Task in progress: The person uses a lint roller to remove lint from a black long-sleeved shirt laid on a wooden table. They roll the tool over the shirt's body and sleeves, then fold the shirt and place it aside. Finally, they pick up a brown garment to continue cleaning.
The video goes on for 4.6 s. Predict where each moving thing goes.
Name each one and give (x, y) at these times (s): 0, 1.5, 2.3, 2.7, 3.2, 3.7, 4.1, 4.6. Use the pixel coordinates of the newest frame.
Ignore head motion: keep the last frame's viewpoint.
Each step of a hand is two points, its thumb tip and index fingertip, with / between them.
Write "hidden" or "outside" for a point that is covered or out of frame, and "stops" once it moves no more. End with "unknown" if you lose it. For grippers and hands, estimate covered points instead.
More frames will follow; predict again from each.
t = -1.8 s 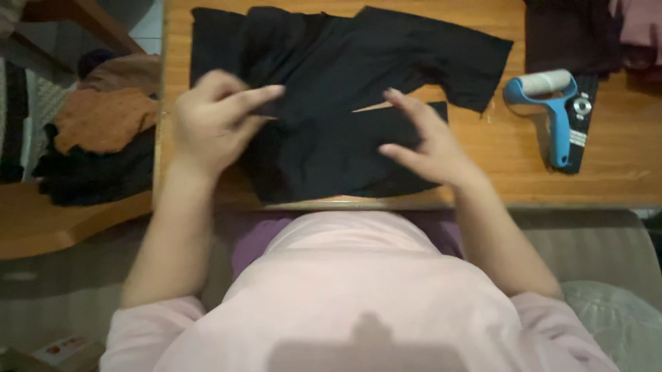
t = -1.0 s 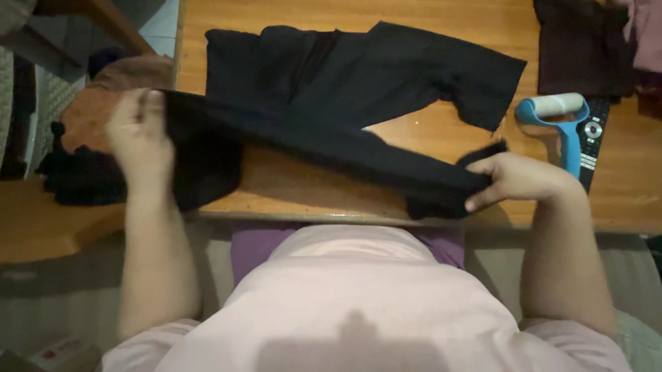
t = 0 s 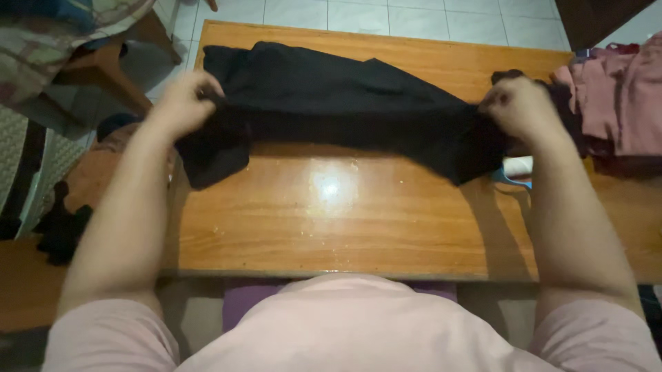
black trousers: (331, 103) (303, 170) (282, 142) stops
blue lint roller: (517, 173) (517, 173) (500, 173) (322, 195) (466, 220) (298, 194) (312, 190) (525, 126)
left hand: (212, 104)/(216, 93) (297, 174)/(294, 146) (289, 211)/(278, 163) (263, 200)/(261, 158) (270, 203)/(272, 170) (275, 206)/(272, 174) (277, 206)/(273, 178) (284, 173)/(286, 160)
right hand: (489, 109)/(484, 101) (445, 201)/(463, 167) (504, 197)/(508, 173) (336, 202)/(325, 186) (481, 230)/(469, 212) (320, 201)/(307, 185) (334, 198)/(320, 182) (526, 133)/(541, 121)

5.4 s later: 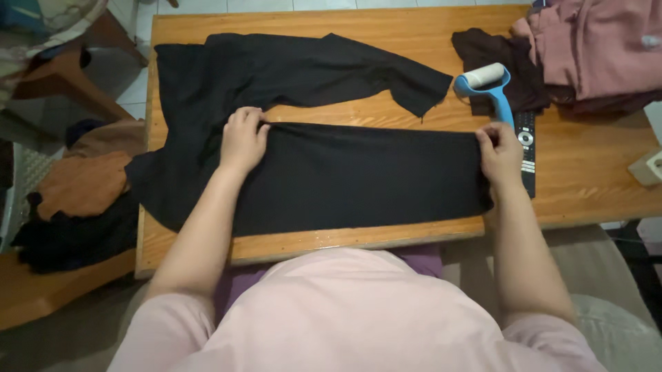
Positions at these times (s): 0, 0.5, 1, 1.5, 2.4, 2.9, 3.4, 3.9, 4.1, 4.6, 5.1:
black trousers: (274, 139) (250, 123) stops
blue lint roller: (490, 89) (490, 89) (491, 86) (310, 186) (280, 185) (465, 155) (473, 173) (503, 142) (480, 152) (406, 187) (324, 184)
left hand: (266, 129)/(264, 121) (273, 177)/(263, 137) (272, 179)/(259, 138) (260, 172)/(257, 146) (255, 174)/(255, 149) (358, 164)/(359, 130) (374, 182)/(369, 137) (375, 181)/(371, 136) (368, 151)/(361, 118) (257, 219)/(220, 173) (260, 232)/(241, 191)
right hand: (479, 134)/(484, 133) (421, 163)/(438, 130) (489, 102)/(512, 74) (336, 183)/(326, 168) (302, 184)/(291, 166) (487, 166)/(484, 150) (482, 186)/(481, 171) (521, 146)/(518, 134) (500, 160)/(499, 145) (433, 187)/(426, 172) (355, 180)/(342, 165)

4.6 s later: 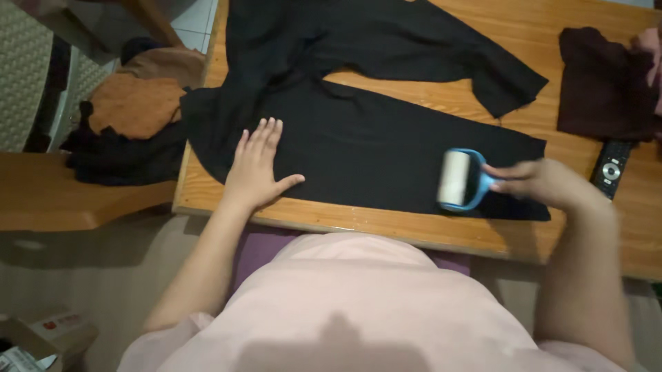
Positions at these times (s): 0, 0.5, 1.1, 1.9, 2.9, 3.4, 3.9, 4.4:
black trousers: (310, 93) (310, 93) (335, 75) (314, 126) outside (395, 128) (394, 137) (394, 137)
blue lint roller: (469, 181) (387, 157) (584, 108) (574, 123) (574, 123) (574, 123) (574, 123) (451, 136)
left hand: (301, 178)/(277, 123) (300, 190)/(291, 146) (288, 90)/(279, 76) (250, 183)/(237, 176) outside (257, 177)/(243, 153) (327, 156)/(323, 105) (308, 153)/(300, 108)
right hand: (488, 189)/(483, 172) (408, 163)/(398, 144) (570, 120)/(608, 105) (428, 188)/(443, 176) outside (523, 218)/(540, 201) (502, 152)/(548, 120) (477, 154)/(474, 131)

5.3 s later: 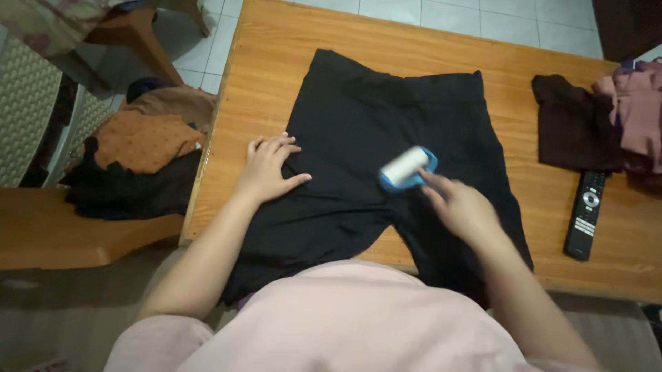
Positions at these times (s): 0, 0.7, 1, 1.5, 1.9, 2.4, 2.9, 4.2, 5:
black trousers: (378, 170) (378, 170) (378, 170) (378, 170) (378, 170) (396, 185) (391, 180) (389, 175) (389, 175)
blue lint roller: (413, 173) (485, 226) (465, 164) (469, 157) (479, 148) (502, 175) (456, 146) (410, 154) (382, 156)
left hand: (308, 179)/(299, 150) (351, 161)/(334, 130) (412, 186)/(393, 131) (411, 186)/(404, 138) (410, 186)/(403, 139) (387, 165)/(376, 137) (330, 192)/(329, 159) (276, 213)/(274, 174) (274, 226)/(259, 163)
right hand: (424, 189)/(422, 171) (495, 236)/(491, 215) (465, 180)/(466, 162) (471, 176)/(473, 158) (477, 164)/(483, 149) (504, 193)/(509, 175) (463, 170)/(474, 163) (425, 153)/(413, 139) (398, 154)/(388, 142)

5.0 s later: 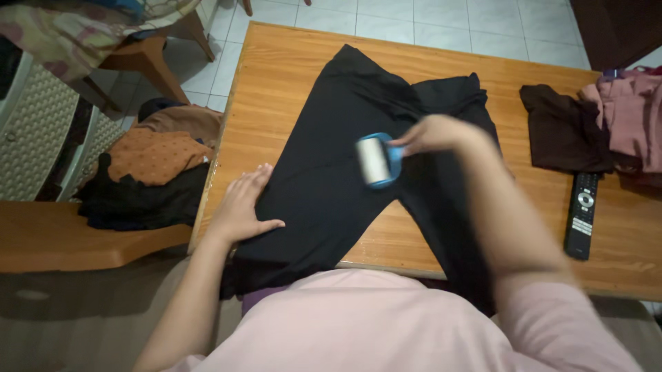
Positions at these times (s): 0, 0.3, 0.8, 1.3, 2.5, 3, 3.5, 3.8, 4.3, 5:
black trousers: (378, 170) (378, 170) (378, 170) (378, 170) (378, 173) (386, 193) (336, 178) (352, 163) (360, 145) (353, 159)
blue lint roller: (384, 159) (293, 179) (468, 178) (494, 244) (547, 156) (539, 156) (539, 156) (539, 156) (539, 156) (542, 149)
left hand: (282, 226)/(269, 166) (282, 229)/(265, 163) (319, 185)/(316, 160) (379, 199)/(379, 161) (321, 183)/(307, 160) (417, 152)/(425, 145) (209, 107)/(207, 93) (241, 70)/(244, 52) (330, 103)/(338, 72) (344, 158)/(336, 109)
right hand: (399, 158)/(389, 148) (320, 177)/(313, 165) (489, 188)/(486, 171) (509, 262)/(507, 241) (526, 189)/(552, 180) (494, 254)/(494, 248) (518, 263)/(514, 241) (566, 253)/(563, 240) (500, 220)/(518, 190) (531, 172)/(552, 148)

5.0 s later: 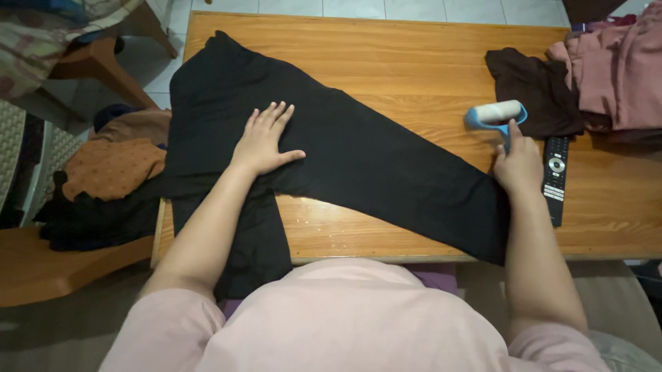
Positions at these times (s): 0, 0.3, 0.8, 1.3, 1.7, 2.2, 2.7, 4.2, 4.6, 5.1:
black trousers: (305, 150) (305, 150) (305, 150) (305, 150) (305, 150) (305, 150) (296, 164) (363, 167) (381, 153) (351, 152)
blue lint roller: (502, 122) (421, 196) (318, 121) (386, 139) (331, 103) (470, 131) (485, 126) stops
left hand: (303, 156)/(289, 106) (298, 150)/(285, 108) (300, 153)/(284, 107) (303, 155)/(291, 117) (301, 154)/(291, 118) (287, 141)/(270, 117) (251, 248)/(243, 243) (263, 183)/(252, 146) (313, 160)/(316, 155) (192, 168)/(190, 150)
right hand: (495, 146)/(512, 120) (442, 204)/(435, 187) (340, 131)/(335, 121) (409, 148)/(404, 136) (353, 110)/(351, 100) (483, 143)/(484, 130) (349, 211)/(348, 204) (445, 188)/(458, 149) (339, 182)/(343, 145) (457, 161)/(456, 156)

